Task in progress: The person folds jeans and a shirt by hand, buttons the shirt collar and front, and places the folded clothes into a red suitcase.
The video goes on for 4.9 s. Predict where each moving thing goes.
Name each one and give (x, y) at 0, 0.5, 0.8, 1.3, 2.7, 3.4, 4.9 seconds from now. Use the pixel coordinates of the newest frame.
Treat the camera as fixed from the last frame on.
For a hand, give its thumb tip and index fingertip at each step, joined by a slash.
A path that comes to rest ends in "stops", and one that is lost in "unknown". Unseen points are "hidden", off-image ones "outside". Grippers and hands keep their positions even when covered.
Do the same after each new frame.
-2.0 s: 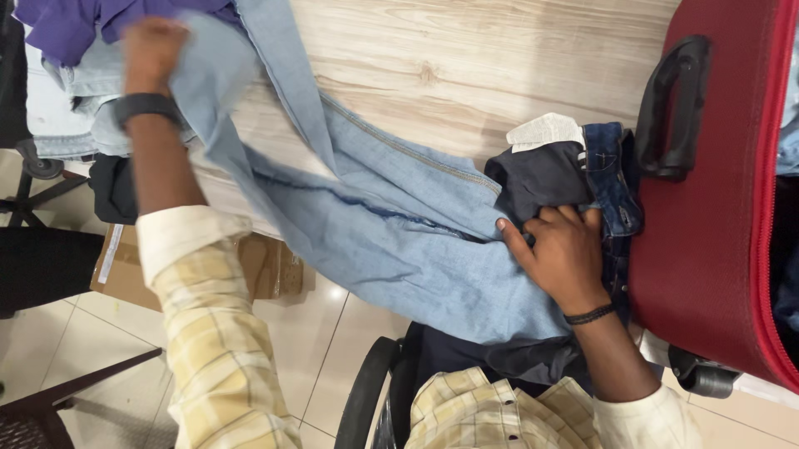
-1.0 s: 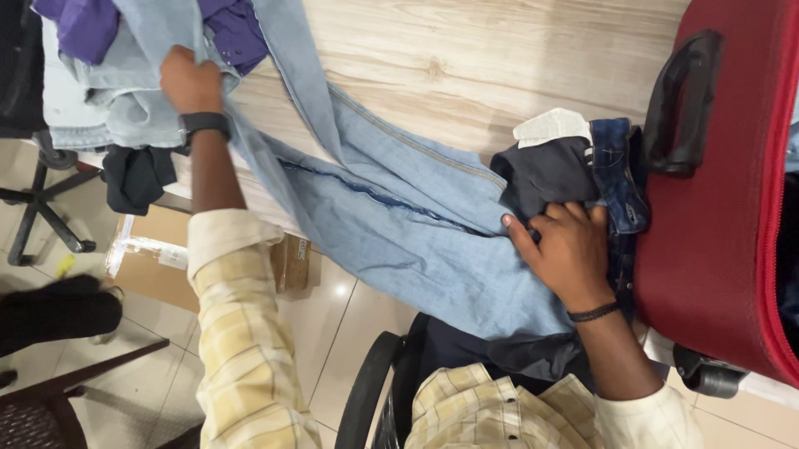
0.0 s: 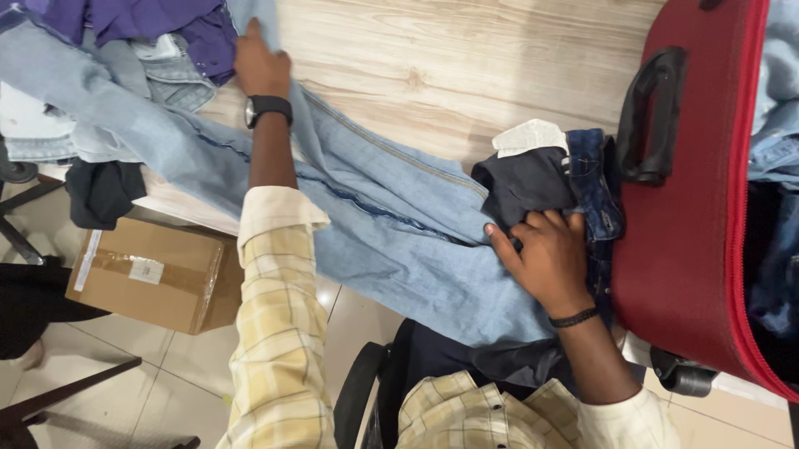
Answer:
light blue inside-out jeans: (375, 224) (369, 221) (376, 216) (373, 230) (370, 224) (362, 236) (361, 232)
left hand: (283, 47)/(248, 15) (233, 46)/(180, 6) (253, 5)/outside outside (215, 85)/(209, 74) (158, 31)/(140, 12) (173, 54)/(163, 25)
right hand: (489, 232)/(515, 243) (494, 233)/(520, 244) (493, 232)/(517, 245) (492, 225)/(517, 240) (458, 185)/(464, 152) (510, 125)/(529, 115) (463, 186)/(473, 158)

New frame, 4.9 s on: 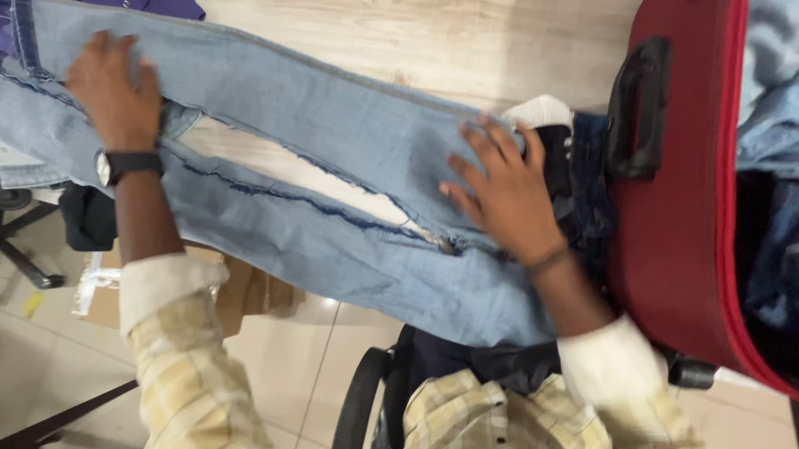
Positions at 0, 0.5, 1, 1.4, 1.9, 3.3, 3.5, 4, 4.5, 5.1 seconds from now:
light blue inside-out jeans: (350, 243) (349, 255) (343, 247) (368, 283) (359, 171) (377, 140) (374, 158) (374, 162) (386, 173) (376, 167)
left hand: (142, 77)/(129, 48) (31, 140)/outside (25, 115)/outside (240, 101)/(233, 63) (69, 20)/outside unknown
right hand: (446, 191)/(454, 162) (508, 361)/(476, 332) (502, 350)/(477, 325) (567, 393)/(537, 343) (573, 212)/(576, 191) (460, 188)/(481, 146) (444, 222)/(465, 178) (496, 293)/(502, 277) (576, 294)/(531, 293) (540, 238)/(537, 225)

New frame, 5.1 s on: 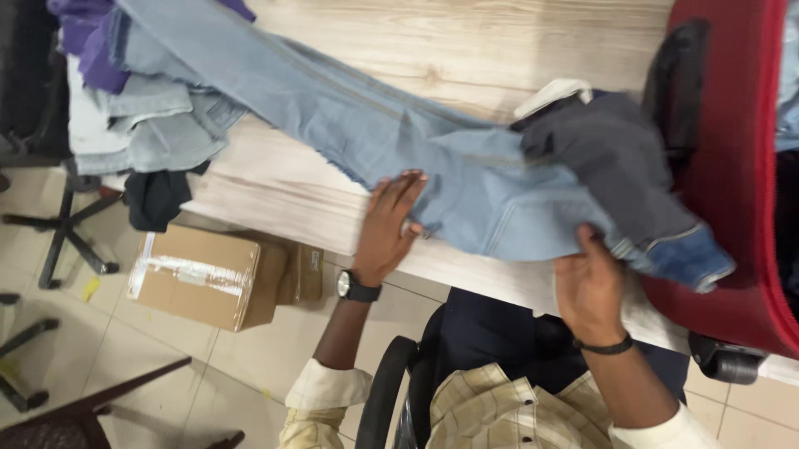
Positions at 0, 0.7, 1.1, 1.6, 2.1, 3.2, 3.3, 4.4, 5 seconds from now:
light blue inside-out jeans: (424, 156) (487, 187) (438, 189) (441, 185) (437, 172) (524, 181) (505, 179) (460, 197) (478, 235)
left hand: (426, 217)/(422, 176) (561, 254)/(571, 261) (522, 249)/(537, 240) (346, 262)/(291, 252) (275, 150)/(258, 145) (434, 229)/(436, 197) (433, 230)/(431, 200) (414, 231)/(382, 189) (429, 240)/(389, 184)
right hand: (585, 230)/(582, 217) (498, 69)/(523, 50) (354, 227)/(349, 209) (471, 241)/(483, 195) (500, 256)/(506, 211) (639, 128)/(687, 54) (578, 120)/(617, 60) (431, 258)/(428, 229) (529, 249)/(580, 191)

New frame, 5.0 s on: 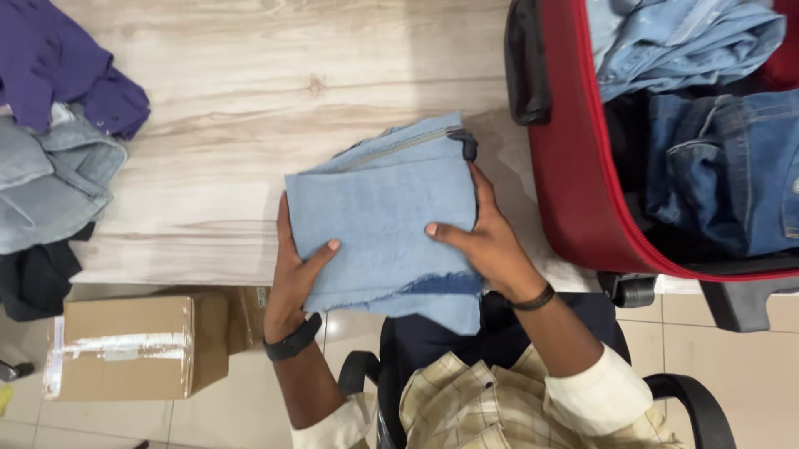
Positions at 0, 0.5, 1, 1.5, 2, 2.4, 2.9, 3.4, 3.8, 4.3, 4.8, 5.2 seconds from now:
light blue inside-out jeans: (385, 224) (634, 84) outside outside outside hidden hidden hidden hidden hidden hidden hidden
purple button-up shirt: (56, 69) (56, 69) (56, 69) (56, 69) (56, 69) (56, 69) (56, 69) (53, 109) (109, 85) (201, 86) (250, 95) (297, 83)
left hand: (340, 242)/(288, 194) (429, 42)/outside outside outside (773, 27)/outside (173, 112)/(123, 72) (106, 190)/(101, 163) (83, 125)/(37, 102) (227, 98)/(227, 92) (436, 192)/(444, 174) (401, 235)/(415, 221) (355, 110)/(325, 83)
right hand: (428, 228)/(467, 160) outside outside (796, 7)/outside (788, 63)/outside (464, 313)/(454, 279) (430, 264)/(431, 239) (422, 254)/(429, 234) (421, 251)/(430, 232) (423, 214)/(423, 195) (394, 188)/(386, 159) (386, 258)/(379, 229)

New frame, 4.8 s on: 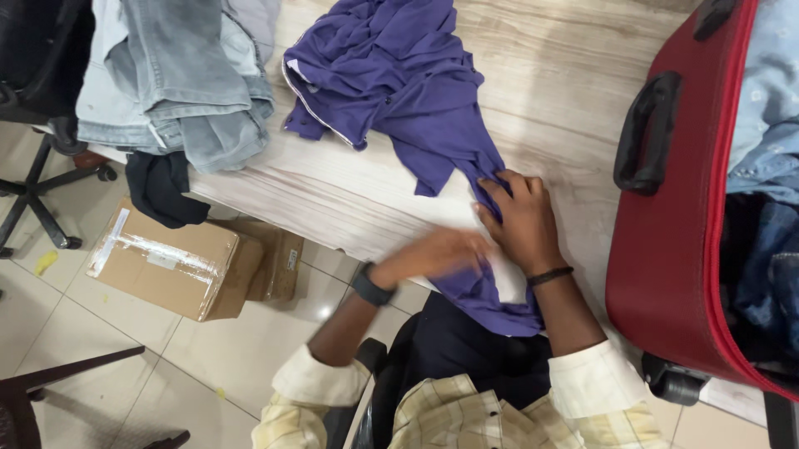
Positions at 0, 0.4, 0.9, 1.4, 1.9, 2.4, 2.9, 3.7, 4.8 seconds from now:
purple button-up shirt: (399, 87) (440, 91) (536, 112) (519, 160) (502, 157) (495, 167) (488, 166) (496, 188) (492, 178)
left hand: (471, 252)/(487, 244) (464, 128)/(446, 96) (511, 166)/(517, 131) (453, 113)/(452, 121) (423, 96)/(418, 77) (482, 113)/(449, 108) (466, 20)/(453, 32) (549, 42)/(536, 48) (292, 72)/(284, 76)
right hand: (478, 209)/(481, 181) (450, 267)/(454, 240) (523, 157)/(533, 138) (475, 234)/(485, 223) (530, 218)/(550, 181) (476, 256)/(464, 224) (528, 260)/(541, 256) (532, 271)/(554, 227) (535, 284)/(544, 265)

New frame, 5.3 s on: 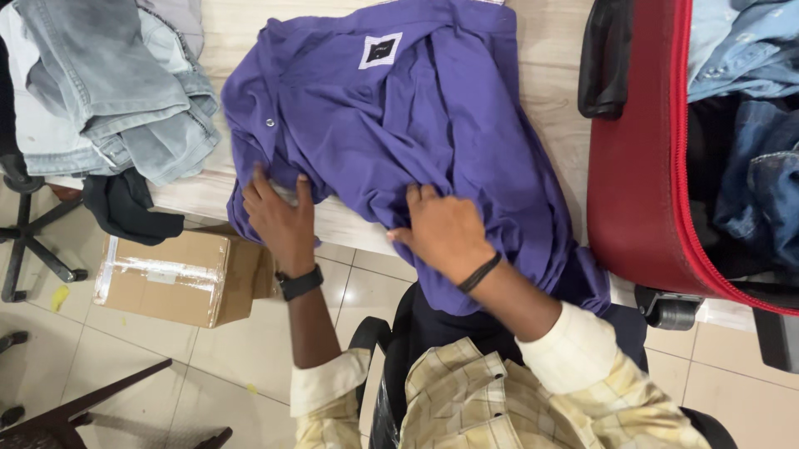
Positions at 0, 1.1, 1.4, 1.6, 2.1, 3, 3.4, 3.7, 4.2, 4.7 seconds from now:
purple button-up shirt: (412, 150) (384, 196) (405, 180) (417, 182) (417, 152) (417, 146) (410, 154) (407, 156) (414, 165) (416, 171)
left hand: (297, 180)/(270, 171) (274, 289)/(277, 237) (448, 342)/(429, 300) (370, 207)/(356, 208) (427, 59)/(385, 20) (392, 45)/(378, 57) (389, 75)/(386, 78) (402, 42)/(388, 60) (426, 62)/(419, 67) (436, 65)/(416, 69)
right hand: (391, 236)/(411, 182) (367, 3)/(366, 19) (362, 100)/(389, 84) (376, 128)/(393, 123) (484, 182)/(517, 144) (518, 46)/(556, 22) (509, 51)/(537, 33) (485, 41)/(494, 35) (457, 63)/(482, 26) (453, 65)/(491, 19)

